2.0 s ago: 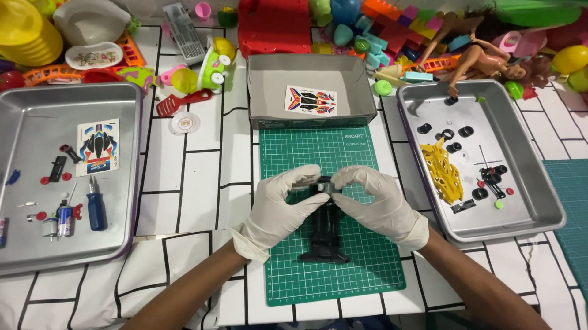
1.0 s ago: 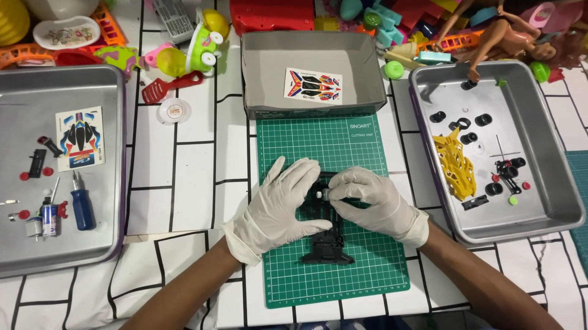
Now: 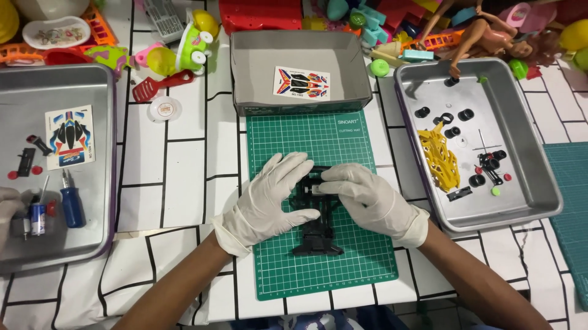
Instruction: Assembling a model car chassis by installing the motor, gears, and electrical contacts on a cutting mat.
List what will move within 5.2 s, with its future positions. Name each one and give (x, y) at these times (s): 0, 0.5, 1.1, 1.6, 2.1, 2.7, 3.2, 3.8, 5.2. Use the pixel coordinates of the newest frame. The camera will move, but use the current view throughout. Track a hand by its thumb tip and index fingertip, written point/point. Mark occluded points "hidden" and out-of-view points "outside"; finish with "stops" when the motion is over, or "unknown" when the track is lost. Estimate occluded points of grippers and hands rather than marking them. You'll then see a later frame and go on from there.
black wheel with tire: (499, 156) (499, 156) (499, 156) (499, 156) (503, 158) (492, 162) (533, 145) (326, 170) (319, 183)
left hand: (322, 219)/(313, 161) (318, 214)/(313, 165) (318, 213)/(315, 162) (317, 215)/(316, 165) (316, 215)/(315, 165) (317, 214)/(315, 165) (315, 210)/(311, 163) (330, 178)/(329, 154) (328, 198)/(321, 170)
right hand: (336, 192)/(324, 187) (404, 177)/(391, 162) (513, 179)/(506, 178) (511, 172)/(501, 171) (513, 162)/(505, 153) (496, 167)/(494, 159) (536, 155)/(527, 137) (329, 175)/(334, 161) (325, 182)/(324, 175)

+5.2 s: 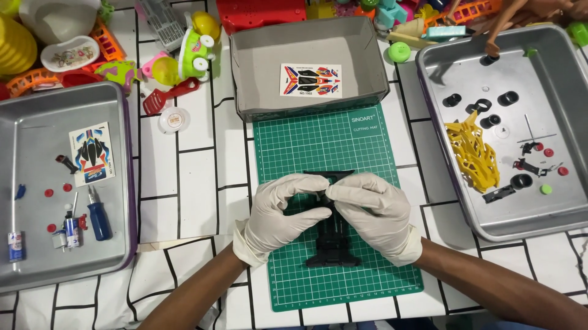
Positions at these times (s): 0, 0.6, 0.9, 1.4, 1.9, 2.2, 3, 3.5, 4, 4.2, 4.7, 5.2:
black wheel with tire: (326, 194) (330, 201) (330, 205) (328, 202) (329, 203) (328, 206) (352, 180) (404, 148) (380, 168) (379, 172) stops
left hand: (336, 212)/(327, 182) (333, 213)/(327, 189) (330, 209)/(328, 184) (330, 208)/(323, 184) (336, 217)/(326, 192) (327, 206)/(329, 188) (319, 200)/(303, 161) (310, 201)/(306, 166) (313, 200)/(314, 170) stops
right hand: (331, 194)/(329, 188) (329, 207)/(339, 175) (333, 203)/(338, 183) (331, 201)/(333, 181) (329, 201)/(329, 182) (331, 205)/(328, 189) (356, 188)/(353, 169) (406, 149)/(396, 142) (387, 164)/(377, 164) (413, 171)/(379, 162) (497, 123)/(494, 116) (517, 103)/(509, 96)

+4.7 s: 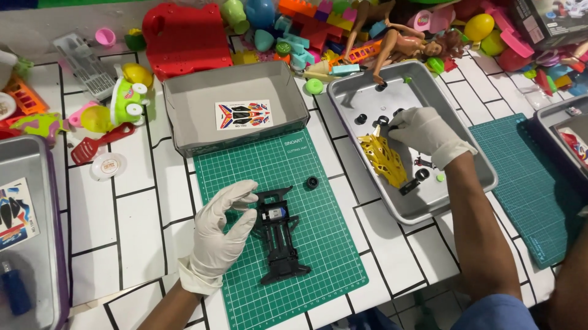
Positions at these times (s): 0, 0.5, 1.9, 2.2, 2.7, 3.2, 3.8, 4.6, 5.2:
black wheel with tire: (399, 114) (402, 112) (267, 210) (269, 215) (265, 214) (272, 224) (270, 224) (392, 151) (397, 143)
left hand: (255, 211)/(252, 185) (255, 212)/(253, 188) (274, 222)/(263, 201) (273, 222)/(263, 202) (277, 222)/(263, 202) (278, 232)/(269, 213) (277, 229)/(266, 217) (227, 263)/(245, 189) (231, 258)/(244, 180)
right hand: (395, 131)/(393, 127) (405, 115)/(400, 111) (273, 214)/(269, 196) (273, 216)/(268, 201) (273, 214)/(267, 199) (276, 224)/(271, 205) (271, 226)/(268, 210) (395, 161)/(381, 146) (429, 125)/(424, 110)

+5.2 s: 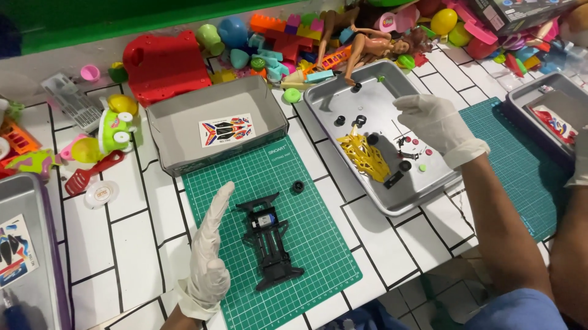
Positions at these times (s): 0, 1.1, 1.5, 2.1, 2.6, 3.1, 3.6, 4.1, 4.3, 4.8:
black wheel with tire: (373, 139) (291, 176) (292, 172) (285, 165) stops
left hand: (212, 265)/(223, 192) (210, 260)/(222, 192) (212, 259)/(222, 193) (204, 273)/(214, 194) (197, 258)/(201, 186) (200, 260)/(207, 190) (205, 265)/(208, 191) (203, 262)/(208, 189) stops
right hand: (399, 119)/(393, 106) (295, 182)/(287, 176) (296, 180)/(283, 160) (363, 125)/(356, 111) (387, 108)/(377, 105) (409, 136)/(405, 139) (409, 132)/(400, 131) (408, 140)/(408, 141) (411, 138)/(415, 139) (417, 140)/(411, 143)

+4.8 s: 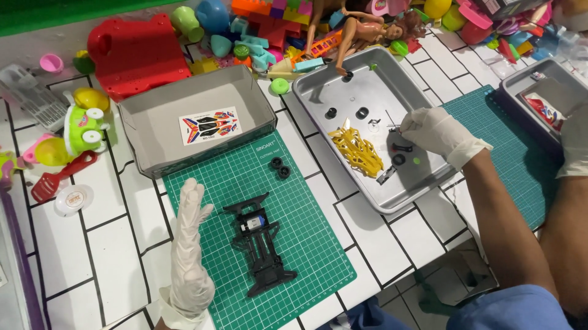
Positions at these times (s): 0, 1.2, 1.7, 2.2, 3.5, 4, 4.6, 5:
black wheel with tire: (283, 171) (283, 171) (266, 174) (248, 178) (206, 219) (213, 216) (208, 210) (238, 212)
thin metal axle: (394, 126) (392, 127) (409, 98) hidden (226, 217) (228, 214) (231, 209) (248, 201)
left hand: (188, 277)/(190, 195) (270, 198)/(260, 176) (288, 172)/(279, 175) (262, 184)/(247, 168) (216, 215)/(200, 210) (217, 221)/(203, 214) (207, 215)/(200, 210) (232, 220)/(230, 216)
right hand: (411, 132)/(405, 135) (400, 132)/(396, 129) (418, 110)/(414, 97) (356, 154)/(343, 148) (236, 220)/(236, 224) (253, 218)/(232, 210) (241, 219)/(224, 206) (242, 219)/(228, 196)

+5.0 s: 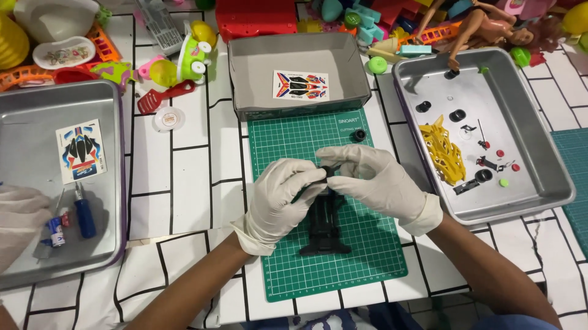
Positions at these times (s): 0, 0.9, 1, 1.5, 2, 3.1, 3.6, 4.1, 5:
black wheel with tire: (327, 172) (379, 183) (376, 185) (379, 176) (384, 136) stops
thin metal axle: (326, 169) (362, 163) (361, 164) (359, 165) hidden (368, 145) stops
small metal contact piece: hidden (502, 166) (502, 166) (502, 166) hidden hidden (505, 163) (442, 163) (331, 216)
left hand: (324, 177)/(325, 172) (311, 174)/(308, 159) (311, 174)/(308, 160) (311, 177)/(309, 161) (309, 178)/(308, 161) (309, 179)/(308, 160) (309, 176)/(307, 159) (325, 188)/(320, 170) (328, 210)/(316, 221)
right hand: (327, 180)/(321, 154) (377, 187)/(373, 176) (373, 187)/(370, 178) (374, 180)/(371, 163) (527, 166)/(509, 166) (543, 160)/(516, 154) (518, 166)/(508, 166) (438, 167)/(440, 160) (348, 206)/(336, 210)

